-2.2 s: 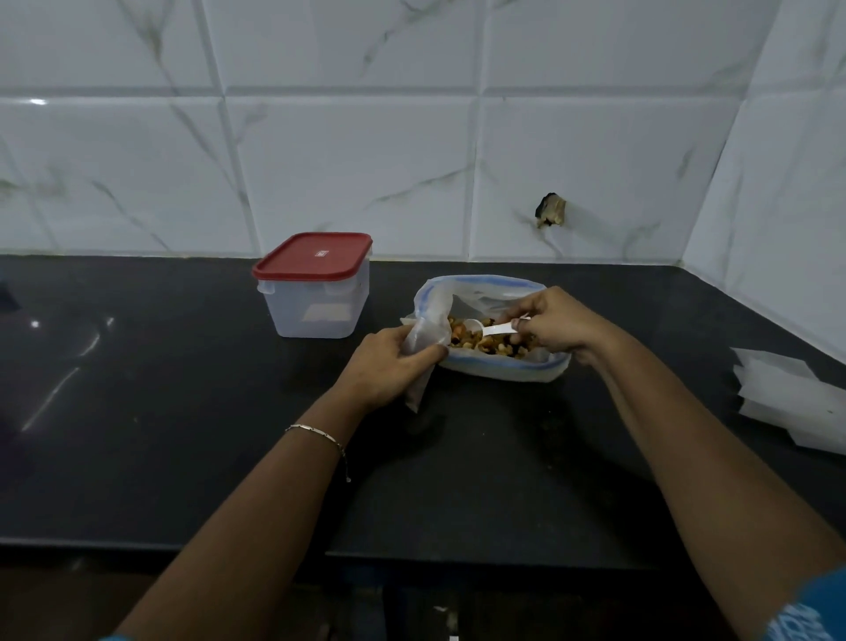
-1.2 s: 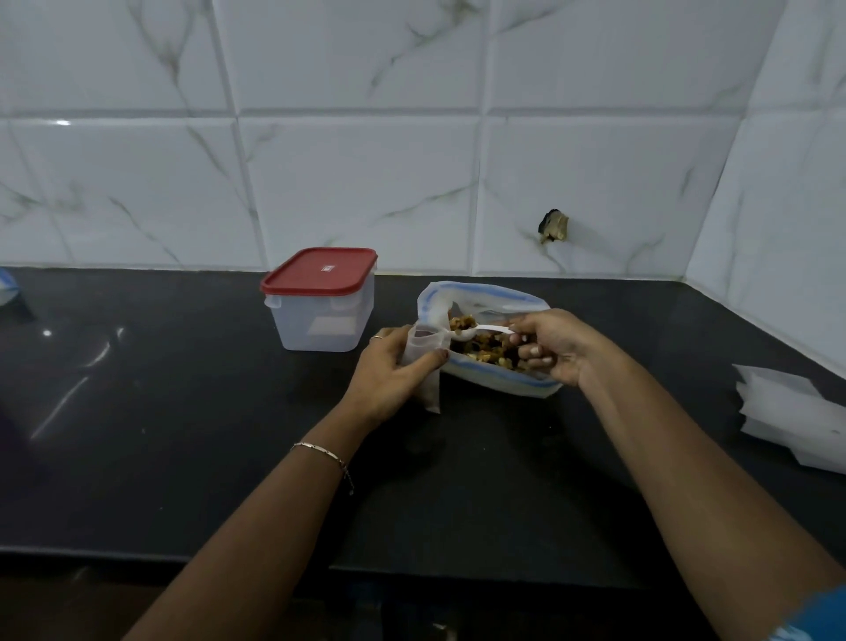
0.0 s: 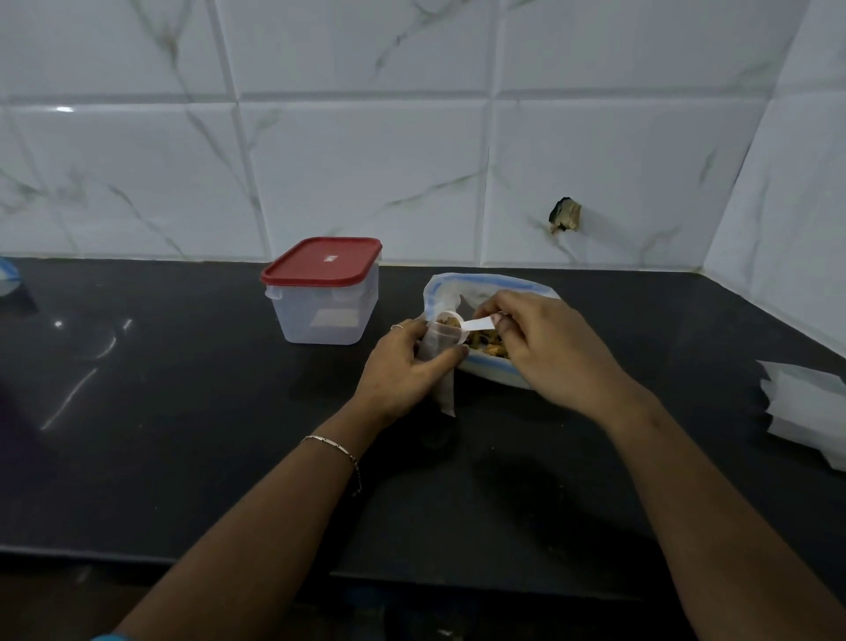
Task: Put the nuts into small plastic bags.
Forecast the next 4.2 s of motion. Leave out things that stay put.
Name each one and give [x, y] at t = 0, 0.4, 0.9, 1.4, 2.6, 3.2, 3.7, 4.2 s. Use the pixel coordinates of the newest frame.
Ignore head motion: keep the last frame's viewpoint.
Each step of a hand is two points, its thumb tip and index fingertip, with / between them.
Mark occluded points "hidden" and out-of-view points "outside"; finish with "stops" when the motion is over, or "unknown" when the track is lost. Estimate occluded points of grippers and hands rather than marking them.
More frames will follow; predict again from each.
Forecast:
white plastic measuring spoon: [472, 324] [463, 320] [460, 328] [556, 345] [557, 361] stops
small clear zip bag: [443, 359] [441, 357] [438, 358] [441, 370] [429, 383] [422, 385] [421, 393] [422, 399]
left hand: [464, 346]/[445, 328] [465, 353]/[441, 325] [468, 387]/[431, 332] [446, 397]/[439, 351] [430, 395]/[415, 363] [389, 353]/[393, 349] [398, 358]/[404, 357] [417, 371]/[421, 365]
right hand: [497, 310]/[477, 315] [496, 319]/[485, 309] [500, 339]/[491, 323] [586, 339]/[585, 333] [456, 340]/[462, 347] [458, 348]/[460, 352] [443, 362]/[443, 359] [433, 375]/[432, 366]

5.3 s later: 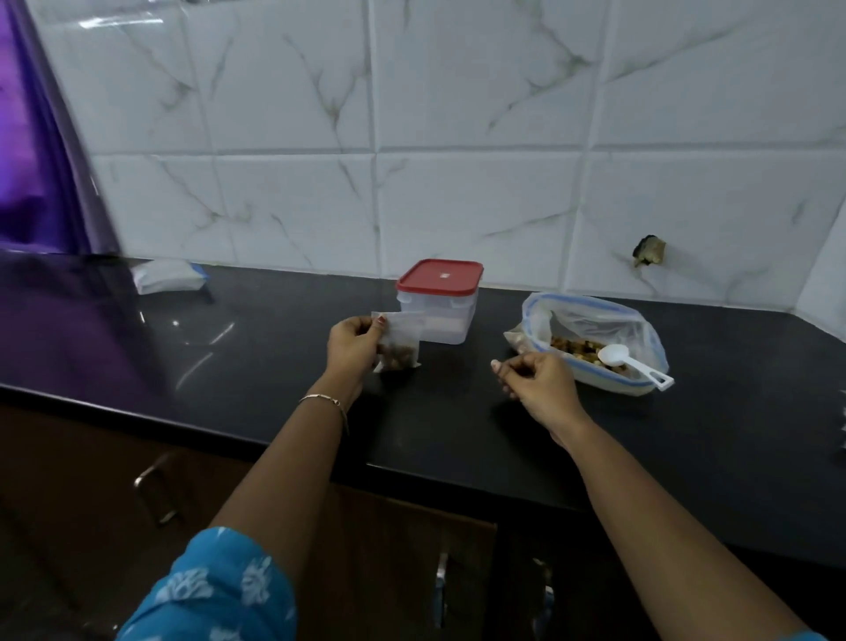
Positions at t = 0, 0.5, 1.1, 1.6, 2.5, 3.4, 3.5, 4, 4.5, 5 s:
small clear zip bag: outside outside outside outside outside [517, 347] [519, 349] [526, 358] [506, 356] [522, 364]
left hand: [383, 316]/[387, 328] [402, 332]/[377, 314] [606, 389]/[605, 374] [709, 419]/[722, 420] [723, 406]/[729, 403] [500, 360]/[493, 361] [507, 366]/[501, 367] [521, 378]/[518, 380] [520, 378]/[521, 378] [503, 365]/[503, 372]
right hand: [493, 364]/[497, 375] [504, 362]/[500, 366] [643, 383]/[634, 379] outside outside [546, 370]/[547, 361] [521, 375]/[521, 362] [518, 387]/[524, 374] [526, 375]/[532, 375] [551, 380]/[555, 374]

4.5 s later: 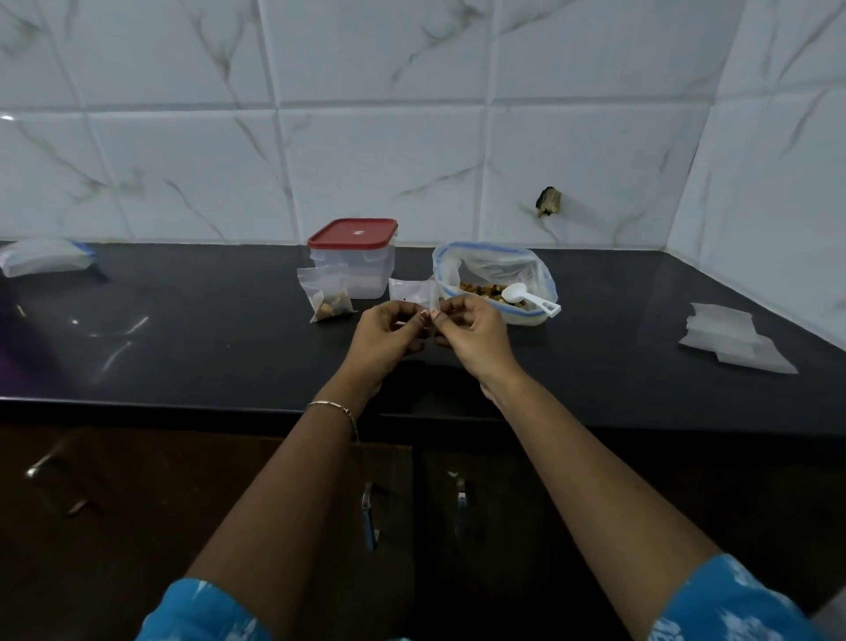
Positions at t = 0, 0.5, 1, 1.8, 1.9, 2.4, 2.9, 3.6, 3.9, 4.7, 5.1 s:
white plastic measuring spoon: [530, 297] [530, 297] [530, 297] [521, 298] [520, 306] [526, 279] [491, 279] [484, 287] [486, 297] [492, 276] [483, 261]
small clear zip bag: [414, 297] [428, 303] [436, 304] [446, 315] [434, 311] [433, 285] [443, 292] [454, 302] [454, 302] [445, 296] [442, 296]
left hand: [427, 316]/[429, 317] [410, 306]/[410, 311] [443, 328]/[433, 312] [465, 336]/[442, 284] [459, 326]/[430, 278] [456, 298]/[427, 270] [459, 298]/[444, 271] [465, 303]/[460, 281] [466, 302]/[460, 280] [461, 301]/[443, 279] [457, 296]/[435, 279]
right hand: [433, 313]/[438, 313] [455, 316]/[457, 309] [457, 311]/[455, 295] [526, 291]/[518, 296] [538, 301]/[536, 294] [544, 282]/[548, 280] [511, 274]/[495, 265] [494, 271]/[484, 275] [501, 291]/[488, 292] [511, 281]/[502, 277] [507, 262]/[497, 263]

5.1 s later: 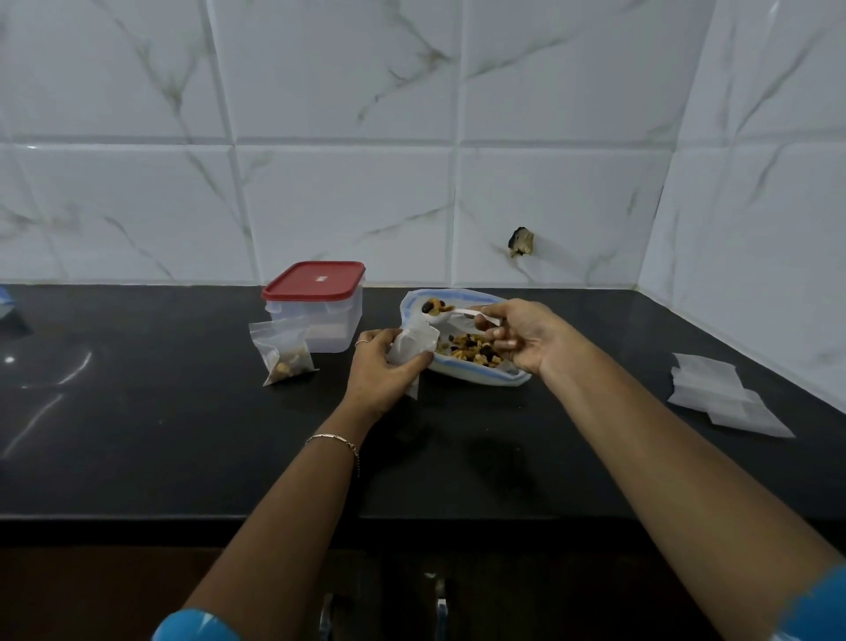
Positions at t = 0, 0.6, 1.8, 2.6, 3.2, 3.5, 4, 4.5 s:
white plastic measuring spoon: [457, 312] [438, 320] [422, 324] [482, 312] [492, 332] [506, 337] [477, 341] [475, 346]
small clear zip bag: [414, 352] [410, 354] [402, 348] [420, 361] [423, 364] [426, 366] stops
left hand: [431, 354]/[405, 333] [431, 350]/[409, 333] [438, 348]/[402, 330] [439, 353]/[418, 334] [437, 360]/[424, 347] [438, 361]/[428, 354] [440, 364]/[432, 354] [443, 366]/[433, 346]
right hand: [484, 316]/[473, 318] [460, 311]/[445, 318] [426, 307]/[421, 310] [502, 300]/[491, 298] [506, 345]/[499, 337] [513, 331]/[505, 328] [492, 340]/[482, 338] [490, 345]/[483, 342]

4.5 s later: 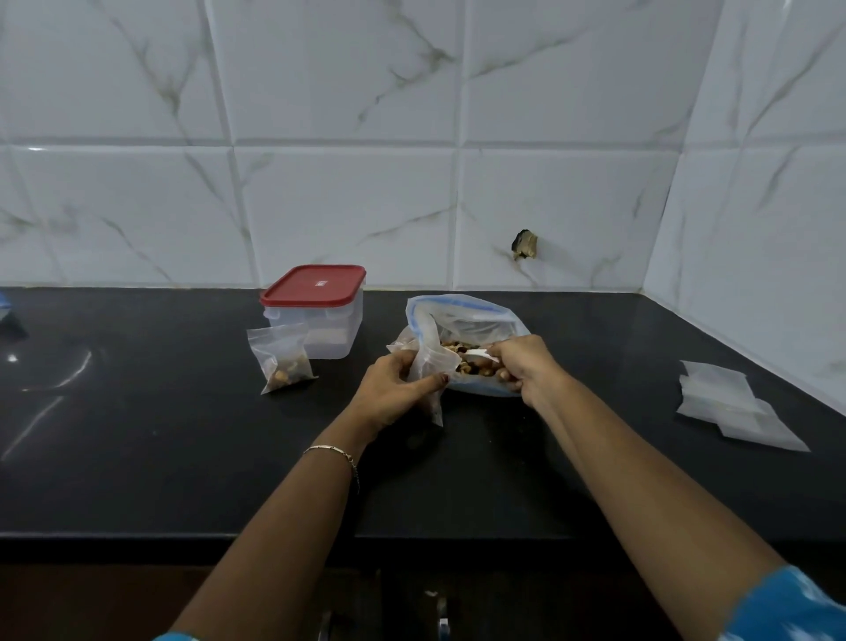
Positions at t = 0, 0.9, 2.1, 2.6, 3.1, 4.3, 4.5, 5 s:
white plastic measuring spoon: [477, 353] [456, 338] [451, 335] [513, 358] [517, 372] stops
small clear zip bag: [432, 374] [424, 373] [422, 372] [416, 370] [417, 378] [387, 402] [384, 404] [380, 412]
left hand: [445, 375]/[435, 354] [445, 368]/[426, 346] [441, 377]/[425, 348] [433, 368]/[418, 350] [436, 380]/[409, 356] [400, 408]/[387, 378] [368, 379]/[370, 374] [361, 374]/[366, 379]
right hand: [493, 352]/[486, 349] [486, 333]/[473, 335] [480, 331]/[476, 326] [536, 359]/[541, 356] [545, 366]/[548, 368] [424, 358]/[409, 357] [414, 365]/[409, 352] [409, 364]/[412, 367]

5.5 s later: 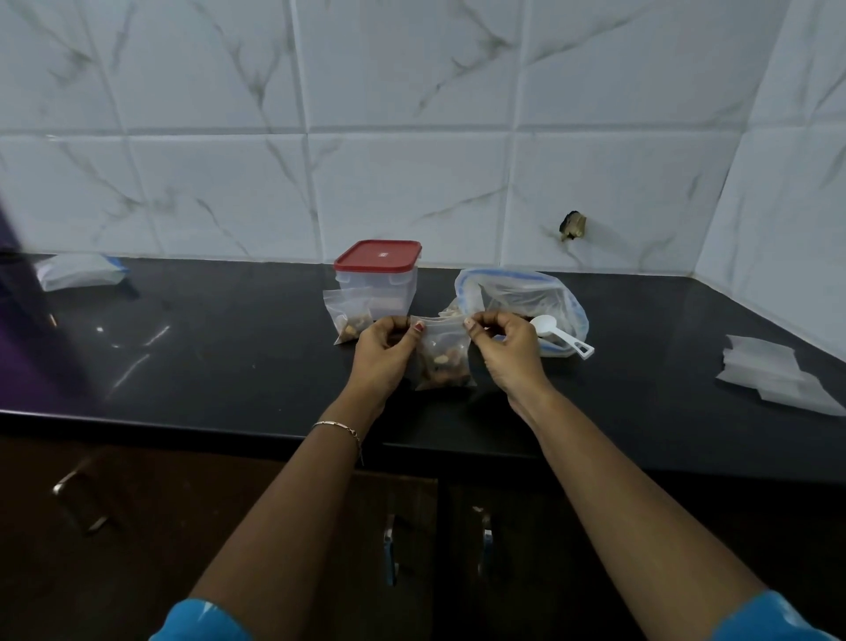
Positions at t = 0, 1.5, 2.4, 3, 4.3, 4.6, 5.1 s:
small clear zip bag: [443, 353] [426, 357] [354, 321] stops
small clear zip bag: [761, 357] [761, 357] [761, 357] [761, 357] [756, 352] [697, 313] [550, 324]
left hand: [419, 323]/[422, 328] [410, 326]/[411, 329] [342, 300]/[339, 304] [436, 314]/[414, 295] [673, 355]/[676, 349] [673, 339]/[674, 330] [538, 308]/[532, 319]
right hand: [469, 319]/[467, 322] [448, 327]/[458, 332] [447, 344]/[458, 347] [482, 315]/[485, 317] [777, 354]/[770, 357] [717, 314]/[715, 317] [541, 320]/[537, 315]

